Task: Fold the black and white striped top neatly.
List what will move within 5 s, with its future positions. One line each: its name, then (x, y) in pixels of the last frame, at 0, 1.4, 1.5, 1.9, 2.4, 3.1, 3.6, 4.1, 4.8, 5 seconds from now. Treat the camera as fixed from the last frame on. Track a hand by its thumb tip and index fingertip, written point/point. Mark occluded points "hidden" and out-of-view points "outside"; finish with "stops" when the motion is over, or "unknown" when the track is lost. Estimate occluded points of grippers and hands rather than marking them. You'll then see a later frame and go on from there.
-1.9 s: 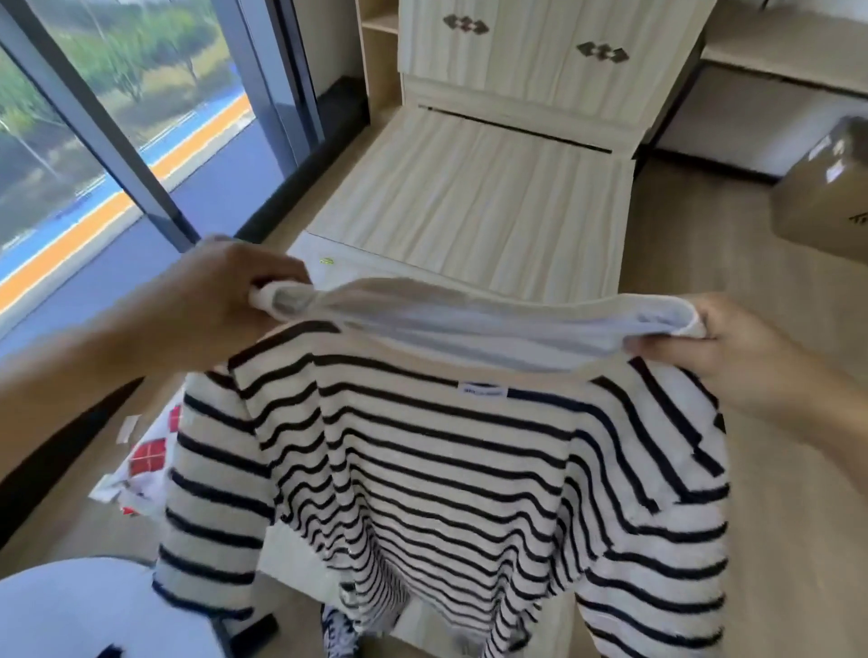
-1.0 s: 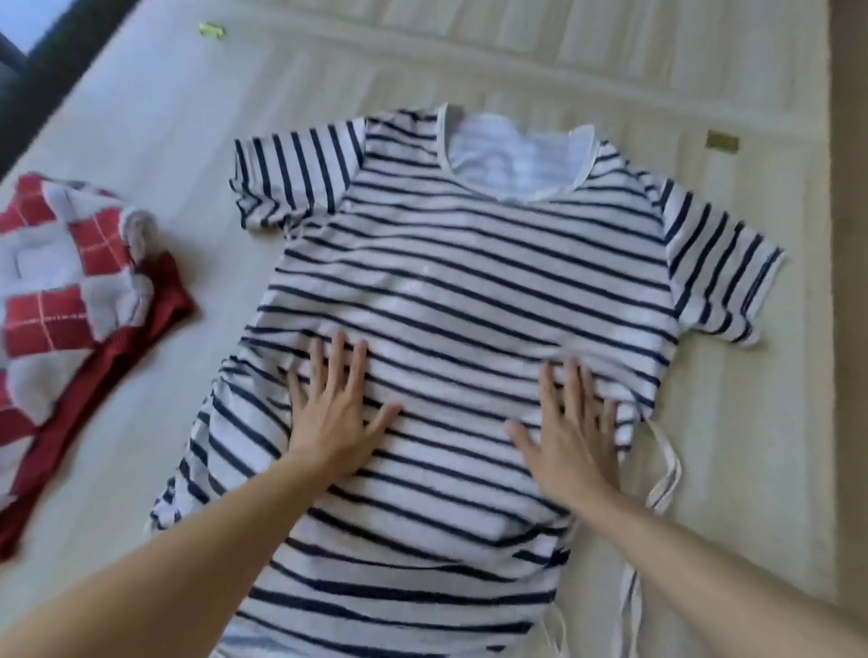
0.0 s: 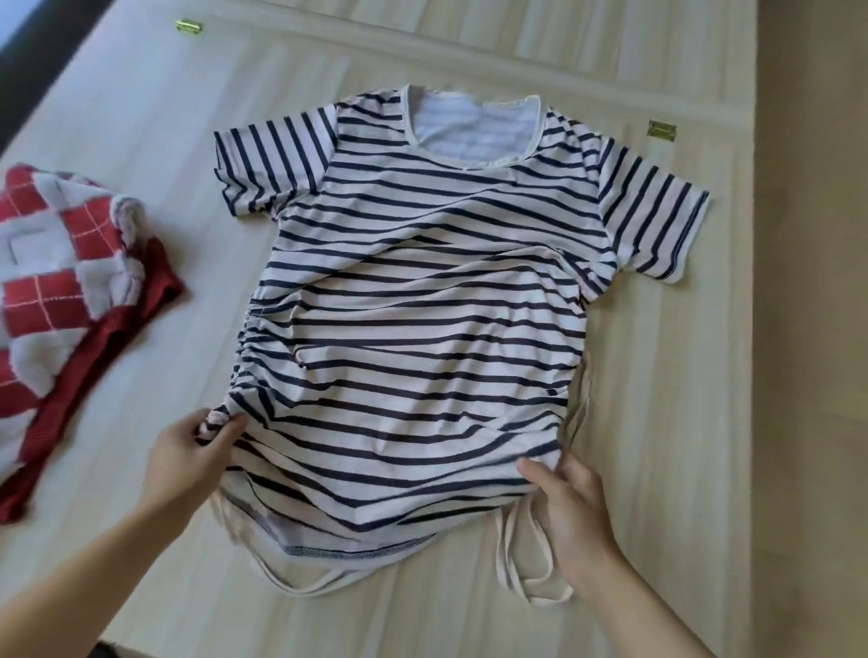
black and white striped top: (427, 326) (409, 340) (411, 337) (410, 323) (417, 318) (432, 318) (426, 285) (446, 312) (432, 321) (430, 336)
left hand: (245, 422)/(236, 439) (484, 365)/(450, 312) (482, 366)/(449, 315) (483, 365)/(450, 316) (484, 364)/(450, 310) (263, 195)/(207, 198) (321, 130)/(324, 132) (387, 214)/(373, 173) (392, 147)/(383, 116) (392, 156)/(387, 149)
right hand: (513, 466)/(513, 452) (645, 246)/(681, 247) (653, 230)/(670, 229) (551, 168)/(552, 139) (480, 247)/(504, 199) (463, 314)/(486, 272) (463, 315)/(487, 275) (463, 305)/(485, 270) (523, 176)/(551, 124) (529, 185)/(543, 165)

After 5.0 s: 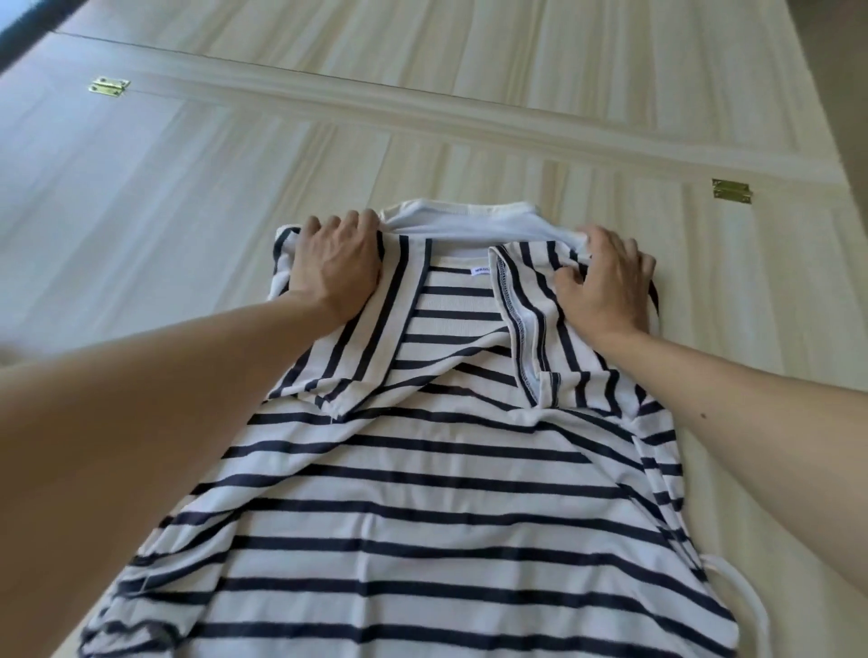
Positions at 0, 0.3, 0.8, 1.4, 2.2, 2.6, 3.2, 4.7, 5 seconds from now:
black and white striped top: (434, 475) (432, 532) outside outside outside outside outside outside outside
left hand: (371, 239)/(365, 228) (311, 199)/(336, 175) outside outside outside outside outside/(122, 619) outside outside
right hand: (568, 270)/(582, 241) (599, 233)/(622, 222) outside outside outside outside (496, 592)/(530, 522) outside outside

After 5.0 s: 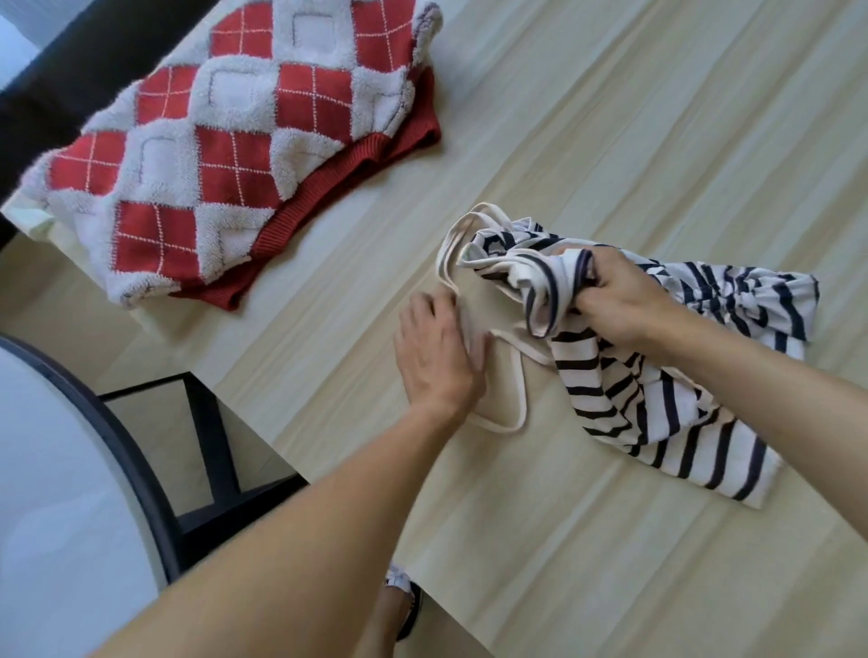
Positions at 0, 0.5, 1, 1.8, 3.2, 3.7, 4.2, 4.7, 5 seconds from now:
black and white striped top: (651, 360) (637, 362) (639, 370) (685, 355) (631, 363) (547, 343) (524, 352) (511, 373) (439, 290)
left hand: (485, 326)/(450, 302) (348, 200)/(358, 204) (374, 95)/(377, 123) (580, 55)/outside (651, 423)/(671, 357) (448, 388)/(468, 368) (542, 351)/(533, 284) (485, 388)/(459, 382) (370, 313)/(383, 314)
right hand: (573, 303)/(529, 285) (519, 379)/(502, 329) (506, 394)/(508, 325) (500, 97)/(507, 105) (744, 371)/(749, 359) (510, 349)/(516, 279) (538, 383)/(562, 318) (533, 351)/(534, 331) (468, 271)/(443, 253)

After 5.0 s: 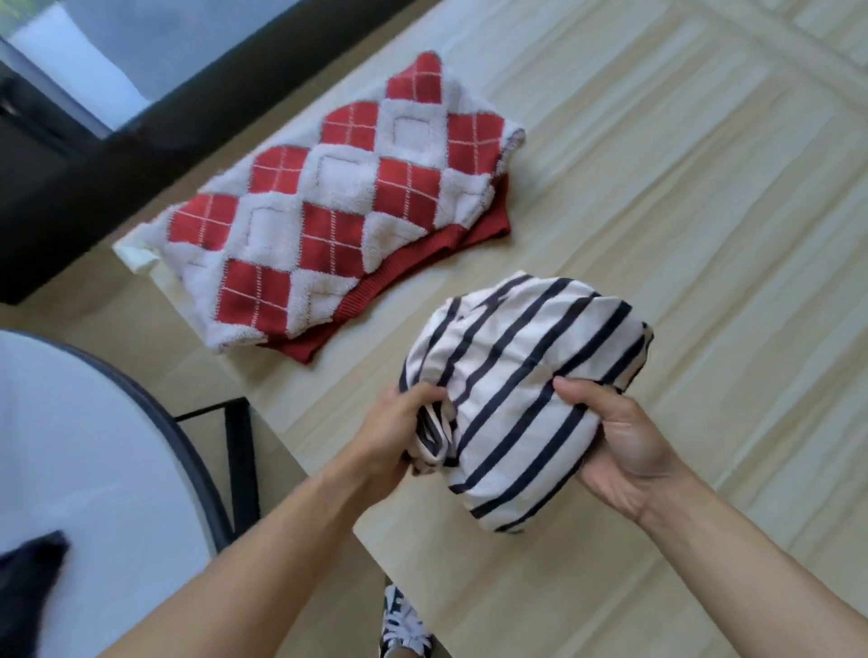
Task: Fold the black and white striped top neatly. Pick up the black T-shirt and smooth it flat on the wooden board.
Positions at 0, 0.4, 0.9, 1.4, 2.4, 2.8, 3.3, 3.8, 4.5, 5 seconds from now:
black and white striped top: (522, 393) (299, 117) (276, 200) stops
left hand: (449, 397)/(462, 400) (208, 109)/(226, 90) (305, 246)/(272, 182) (94, 371)/(36, 312) unknown
right hand: (552, 382)/(523, 356) (327, 128)/(319, 106) (319, 189)/(331, 133) (67, 349)/(75, 250) unknown

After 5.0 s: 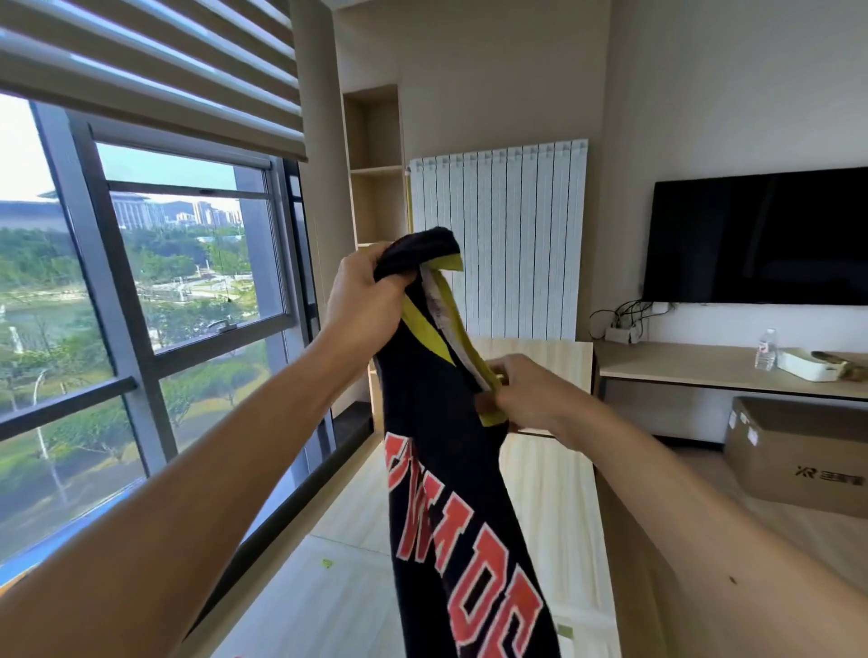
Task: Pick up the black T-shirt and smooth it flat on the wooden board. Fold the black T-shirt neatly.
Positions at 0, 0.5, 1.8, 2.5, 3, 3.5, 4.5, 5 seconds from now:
black T-shirt with red lettering: (454, 495) (445, 457) (393, 569) outside outside outside outside outside
left hand: (402, 270)/(427, 255) (359, 285)/(383, 278) (275, 428)/(252, 412) (348, 582)/(335, 569) outside outside outside (340, 640)/(316, 636)
right hand: (461, 400)/(461, 390) (464, 236)/(462, 261) (501, 399)/(519, 416) (470, 583)/(466, 594) outside outside outside outside

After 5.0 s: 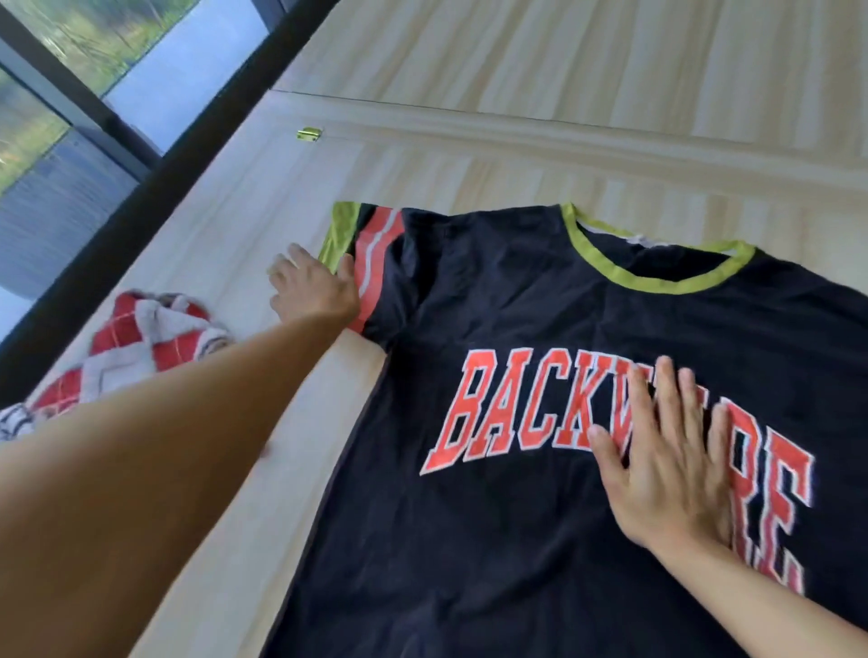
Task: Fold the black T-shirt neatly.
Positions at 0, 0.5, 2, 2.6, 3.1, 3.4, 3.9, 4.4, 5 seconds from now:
black T-shirt with red lettering: (576, 502) (587, 465) (580, 525) (567, 515) (573, 497) (565, 486) (592, 578) outside outside
left hand: (345, 259)/(291, 252) (406, 214)/(402, 186) (679, 607)/(623, 491) (681, 605)/(628, 490) (538, 280)/(551, 220) (531, 265)/(542, 197) (485, 203)/(485, 194) outside outside
right hand: (604, 424)/(651, 374) (604, 424)/(646, 371) outside (741, 327)/(783, 266) (772, 338)/(801, 279) (762, 333)/(816, 271) (860, 343)/outside outside outside

